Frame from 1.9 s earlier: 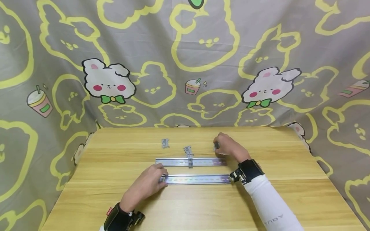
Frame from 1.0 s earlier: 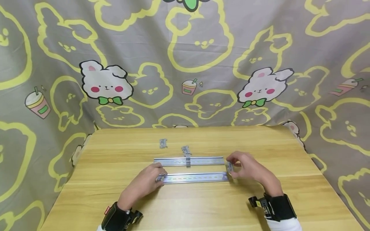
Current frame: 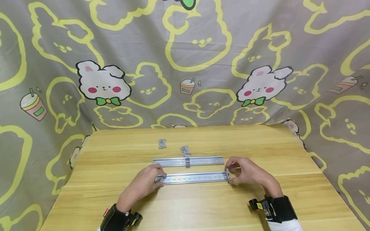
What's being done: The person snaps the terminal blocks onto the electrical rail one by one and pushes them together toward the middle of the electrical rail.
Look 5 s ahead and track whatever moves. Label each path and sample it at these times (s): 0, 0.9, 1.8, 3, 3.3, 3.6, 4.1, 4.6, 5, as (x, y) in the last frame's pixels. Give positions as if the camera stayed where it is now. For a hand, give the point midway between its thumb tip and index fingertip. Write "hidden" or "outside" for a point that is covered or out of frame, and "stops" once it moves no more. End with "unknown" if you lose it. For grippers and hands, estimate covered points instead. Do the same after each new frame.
gray terminal block: (228, 175) (205, 176) (189, 178) stops
gray terminal block: (184, 150) (184, 150) (184, 150) (184, 150) (184, 150) (184, 150) (184, 150) (198, 146) (216, 154)
right hand: (230, 178) (206, 179) (189, 180) (191, 150) (186, 151) (185, 151) (185, 151) (198, 148) (217, 154)

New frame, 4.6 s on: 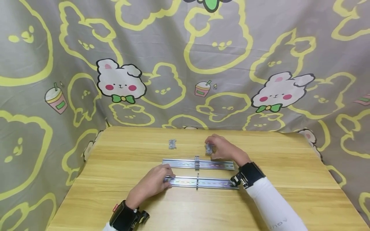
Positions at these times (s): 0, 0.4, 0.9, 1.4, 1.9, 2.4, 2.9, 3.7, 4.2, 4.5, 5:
gray terminal block: (209, 150) (228, 159) (240, 177) (241, 181) (240, 182) (240, 182) (237, 183) (219, 182) (209, 182) (204, 182) (202, 182)
right hand: (209, 151) (228, 159) (242, 180) (242, 184) (241, 186) (241, 186) (237, 187) (220, 185) (209, 185) (204, 184) (201, 184)

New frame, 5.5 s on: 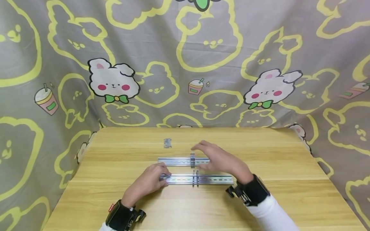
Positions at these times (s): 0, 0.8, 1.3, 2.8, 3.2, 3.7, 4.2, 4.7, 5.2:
gray terminal block: (168, 143) (165, 143) (165, 143) (237, 173) (237, 178) (235, 178) (235, 177) (224, 177) (212, 178)
right hand: (194, 160) (164, 143) (166, 146) (238, 174) (240, 181) (238, 181) (237, 181) (226, 180) (213, 180)

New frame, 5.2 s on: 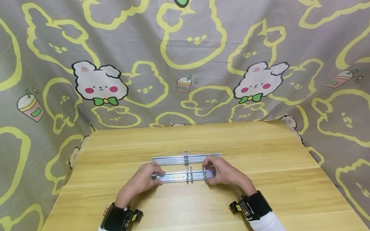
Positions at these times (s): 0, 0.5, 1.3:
gray terminal block: (205, 174) (196, 175) (190, 176)
right hand: (206, 176) (196, 177) (189, 177)

